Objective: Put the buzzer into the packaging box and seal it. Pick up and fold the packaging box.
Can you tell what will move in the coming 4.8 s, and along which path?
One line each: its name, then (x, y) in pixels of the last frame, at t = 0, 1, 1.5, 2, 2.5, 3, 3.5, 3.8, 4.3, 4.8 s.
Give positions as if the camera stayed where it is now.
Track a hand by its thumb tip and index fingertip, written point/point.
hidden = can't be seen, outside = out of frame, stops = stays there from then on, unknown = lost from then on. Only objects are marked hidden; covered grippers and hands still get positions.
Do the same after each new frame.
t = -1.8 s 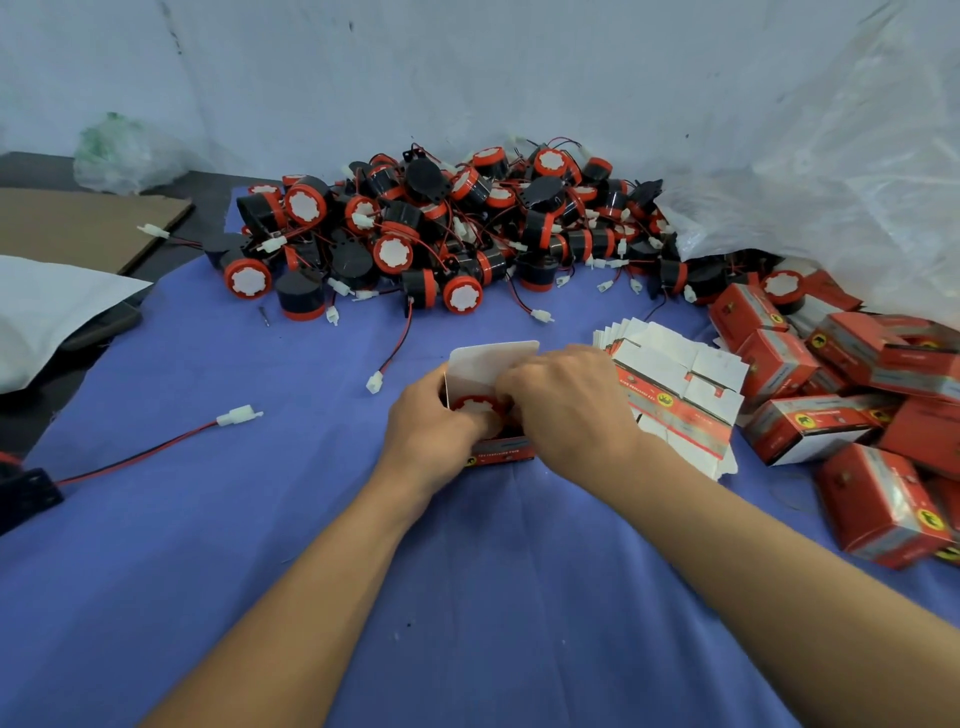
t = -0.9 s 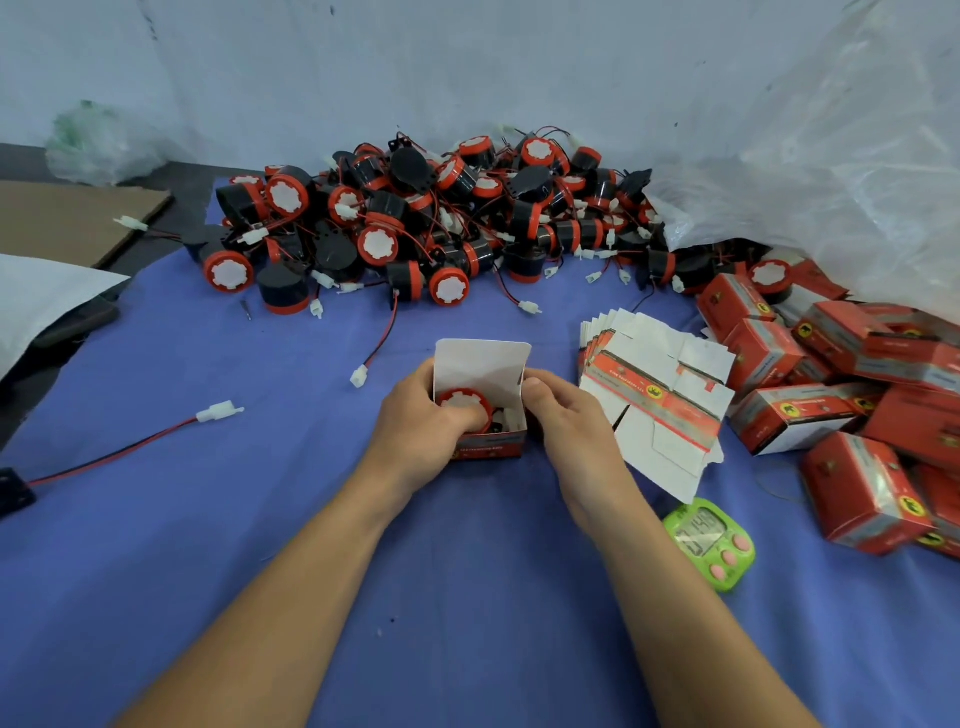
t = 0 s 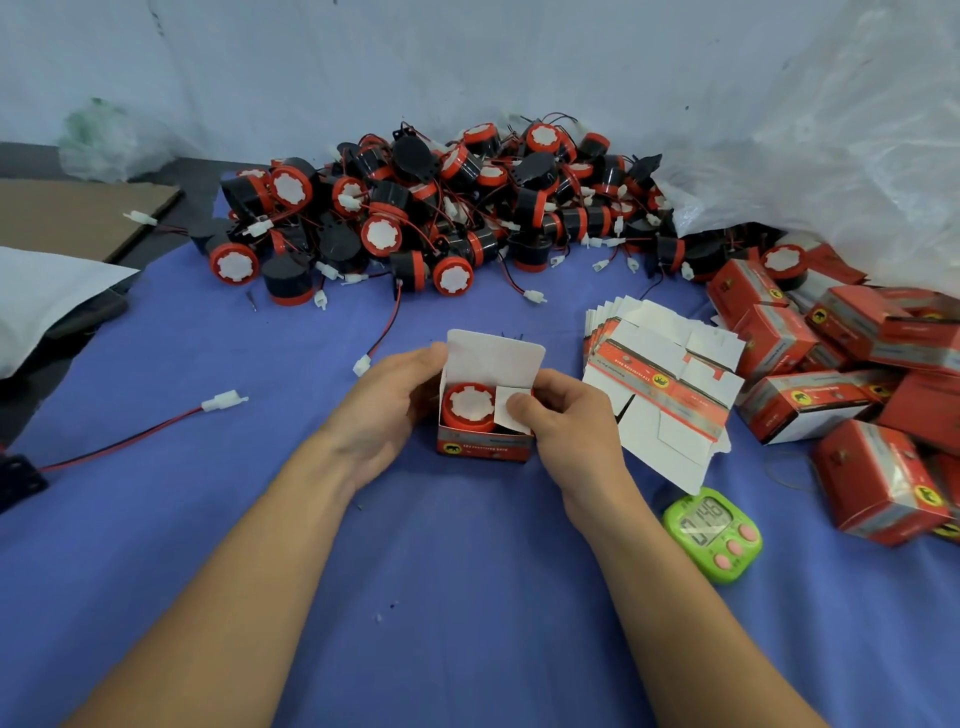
red cardboard packaging box: (487, 417) (489, 434) (492, 432) (493, 427) (492, 430) (493, 425) (486, 416) (490, 419) (616, 368) (781, 264)
red and white folding packaging box: (662, 386) (662, 386) (662, 386) (662, 386) (662, 386) (662, 386) (662, 386) (662, 386) (662, 386) (637, 365)
left hand: (440, 353)/(478, 364) (436, 438)/(494, 401) (477, 441)/(494, 399) (480, 421)/(493, 399) (472, 419)/(491, 403) (472, 409)/(489, 383) (498, 440)/(477, 357) (482, 456)/(504, 381) (495, 340)/(542, 367) (585, 376)/(583, 370)
right hand: (512, 393)/(503, 374) (534, 432)/(487, 388) (502, 452)/(484, 391) (514, 409)/(492, 391) (527, 403)/(493, 390) (519, 423)/(502, 367) (531, 435)/(501, 391) (514, 445)/(501, 395) (629, 397)/(621, 387) (666, 405)/(660, 363)

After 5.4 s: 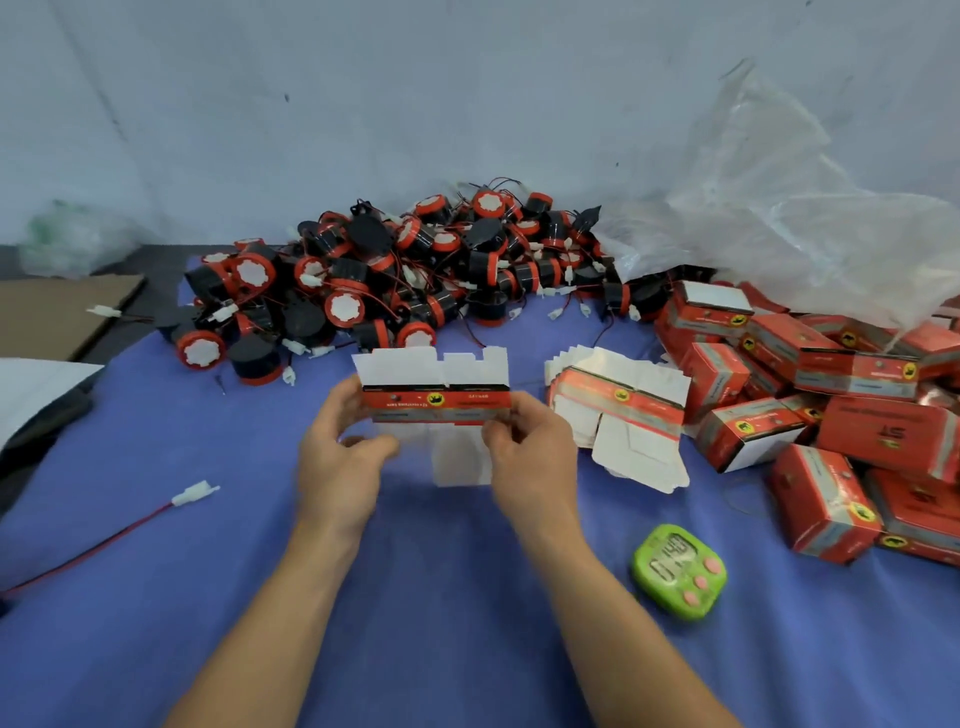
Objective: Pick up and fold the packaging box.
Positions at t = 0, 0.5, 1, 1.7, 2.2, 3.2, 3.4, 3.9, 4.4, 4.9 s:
red and white folding packaging box: (437, 405) (408, 438) (424, 430) (432, 416) (423, 420) (448, 447) (457, 449) (452, 457) (464, 466) (463, 478)
left hand: (390, 443)/(390, 378) (381, 411)/(387, 368) (398, 412)/(429, 386) (406, 397)/(425, 380) (378, 400)/(389, 368) (405, 431)/(427, 403) (429, 427)/(432, 382) (424, 439)/(452, 397) (444, 427)/(463, 391) (451, 459)/(484, 436)
right hand: (495, 426)/(472, 412) (443, 496)/(417, 423) (387, 494)/(432, 388) (434, 464)/(419, 394) (424, 460)/(457, 456) (455, 435)/(458, 408) (470, 431)/(470, 437) (499, 403)/(457, 410) (491, 429)/(464, 433) (487, 433)/(471, 424)

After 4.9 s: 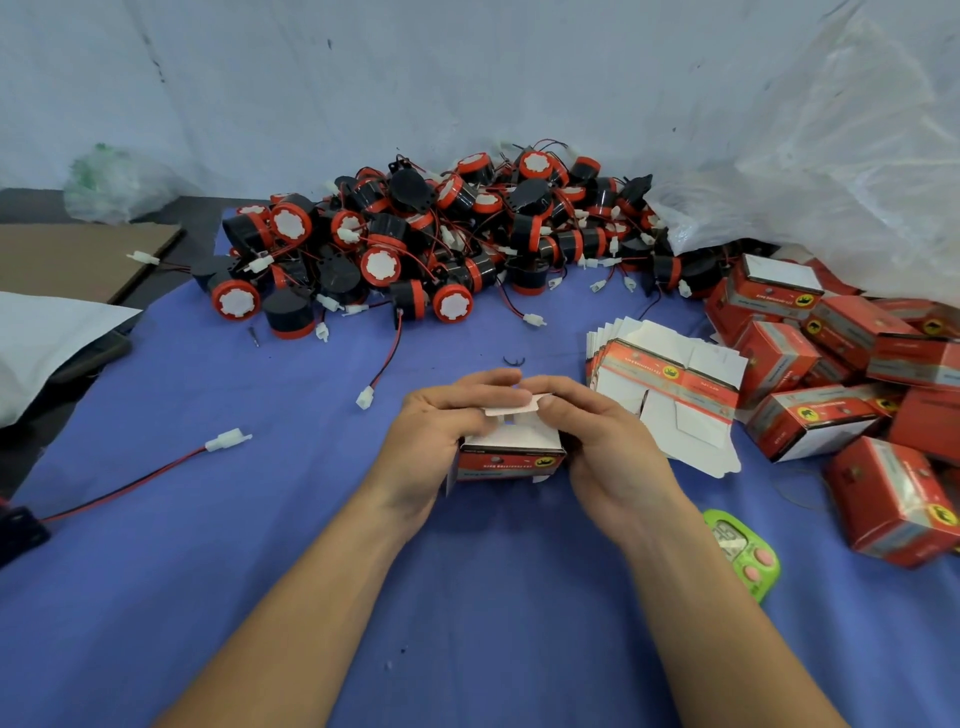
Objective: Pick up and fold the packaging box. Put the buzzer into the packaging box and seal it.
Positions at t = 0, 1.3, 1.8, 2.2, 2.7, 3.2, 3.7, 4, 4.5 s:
red and white folding packaging box: (509, 441) (500, 436) (480, 406) (497, 399) (546, 428) stops
red and black buzzer: (408, 299) (408, 299) (408, 299) (411, 322) (446, 420) (425, 413) (434, 385) (494, 420) (504, 390)
left hand: (489, 424)/(529, 402) (483, 382)/(495, 360) (379, 386)/(361, 369) (378, 372)/(385, 388) (421, 422)/(413, 475) (437, 431)/(426, 349) (460, 420)/(427, 327) (523, 465)/(500, 368) (529, 451)/(487, 332)
right hand: (530, 400)/(515, 388) (509, 438)/(489, 382) (515, 439)/(489, 425) (474, 441)/(454, 437) (466, 464)/(448, 481) (471, 433)/(462, 454) (604, 353)/(560, 343) (537, 390)/(513, 383) (531, 402)/(522, 364)

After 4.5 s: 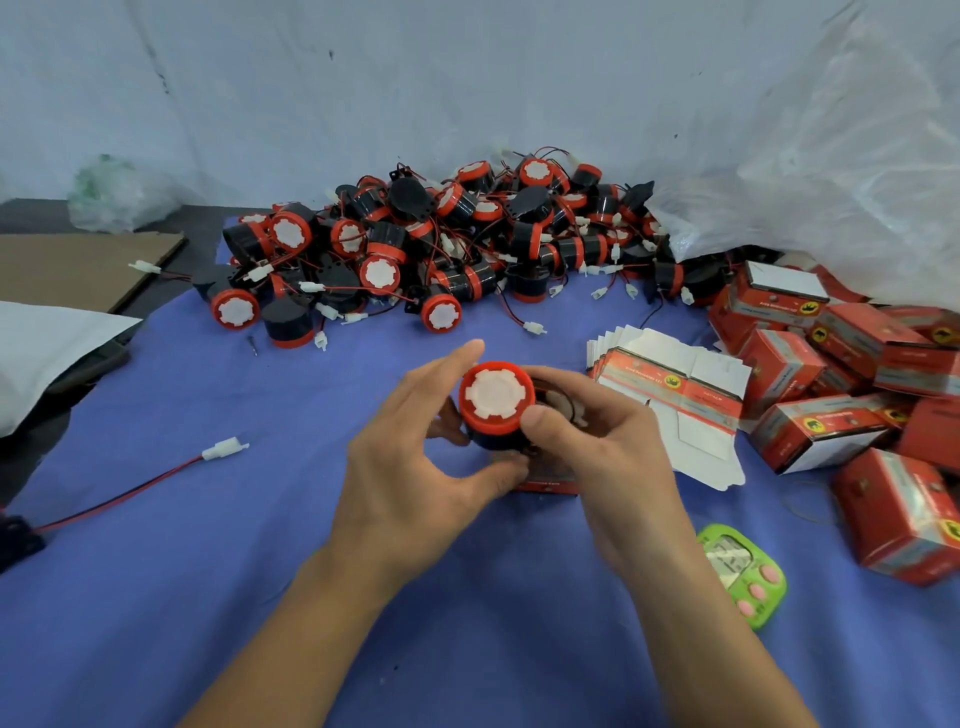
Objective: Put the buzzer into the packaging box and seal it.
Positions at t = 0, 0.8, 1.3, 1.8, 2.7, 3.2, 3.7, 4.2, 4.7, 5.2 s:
red and white folding packaging box: (543, 458) (517, 457) (524, 461) (511, 458) (502, 462) (506, 451) (483, 447) (483, 444) (486, 439) (493, 444)
red and black buzzer: (498, 404) (517, 435) (519, 450) (528, 439) (521, 448) (511, 434) (485, 435) (485, 438) (483, 436) (503, 445)
left hand: (525, 465)/(481, 344) (484, 477)/(511, 414) (496, 474)/(515, 416) (505, 467)/(479, 378) (505, 454)/(479, 377) (491, 465)/(496, 387) (494, 473)/(506, 412) (492, 429)/(481, 409) (494, 425)/(474, 398) (512, 442)/(500, 410)
right hand: (527, 415)/(518, 376) (557, 417)/(522, 401) (568, 458)/(536, 450) (553, 394)/(565, 380) (585, 473)/(553, 448) (559, 425)/(534, 420) (515, 421)/(518, 431) (573, 431)/(528, 420) (595, 432)/(584, 438) (531, 397)/(520, 403)

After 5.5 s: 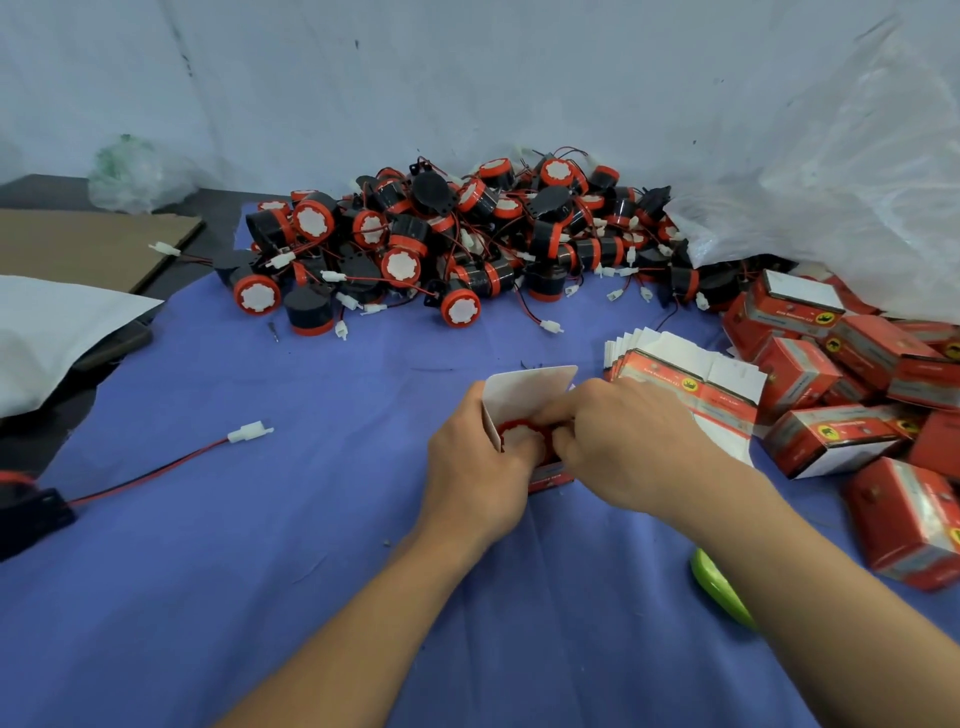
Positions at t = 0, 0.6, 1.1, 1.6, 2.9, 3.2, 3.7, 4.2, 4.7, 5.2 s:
left hand: (524, 431)/(531, 395) (525, 431)/(522, 402) (504, 444)/(522, 404) (519, 435)/(530, 398) (529, 438)/(540, 397) (529, 439)/(540, 400) (537, 451)/(552, 407) stops
right hand: (561, 419)/(547, 427) (581, 454)/(533, 443) (530, 453)/(527, 430) (562, 438)/(540, 417) (556, 421)/(550, 410) (575, 423)/(552, 416) (572, 417)/(554, 415) (586, 455)/(543, 424) (604, 436)/(603, 382) (577, 425)/(569, 425)

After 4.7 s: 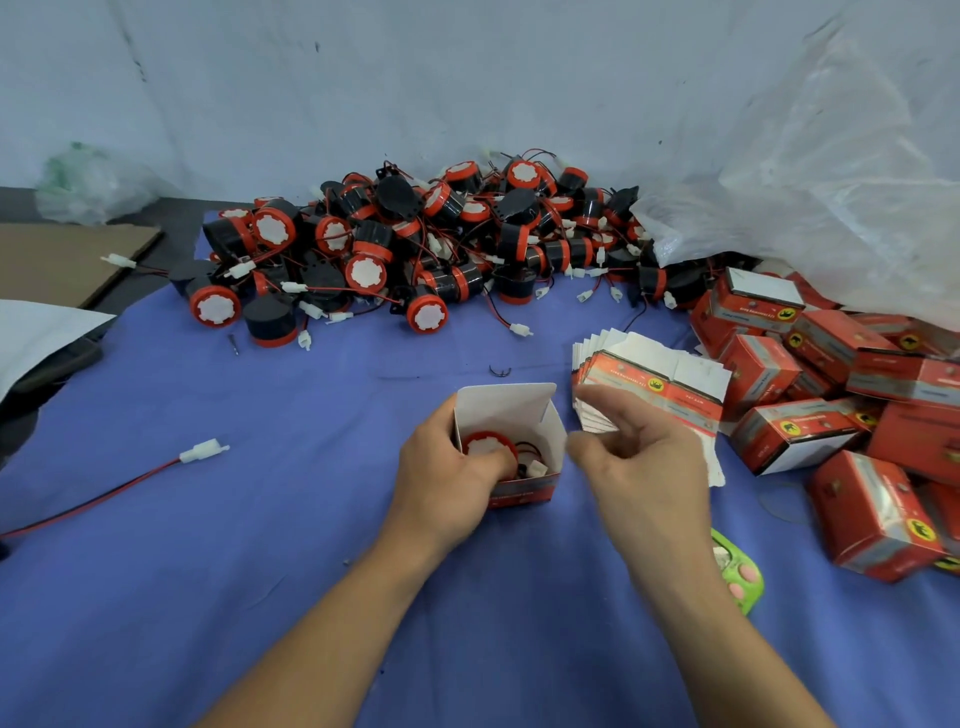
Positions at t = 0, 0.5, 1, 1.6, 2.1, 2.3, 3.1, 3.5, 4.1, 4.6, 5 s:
red and white folding packaging box: (509, 453) (509, 454) (506, 453) (508, 455) (511, 456) (506, 449) (497, 450) (500, 451) (486, 459) stops
red and black buzzer: (489, 450) (489, 451) (491, 450) (488, 451) (493, 450) (488, 447) (478, 442) (480, 443) (470, 439) (463, 441) (471, 459)
left hand: (500, 453)/(508, 415) (505, 455)/(510, 411) (504, 454)/(514, 411) (508, 456)/(512, 412) (519, 457)/(515, 411) (520, 442)/(492, 412) (519, 436)/(450, 366) (518, 439)/(467, 363) (520, 429)/(475, 363) (504, 427)/(478, 381) (441, 448)/(489, 403)
right hand: (568, 440)/(564, 386) (544, 430)/(535, 430) (526, 424)/(532, 428) (540, 457)/(503, 427) (550, 429)/(531, 448) (546, 417)/(536, 443) (548, 414)/(510, 440) (533, 419)/(509, 419) (517, 446)/(509, 451) (508, 463)/(490, 429) (515, 472)/(493, 428)

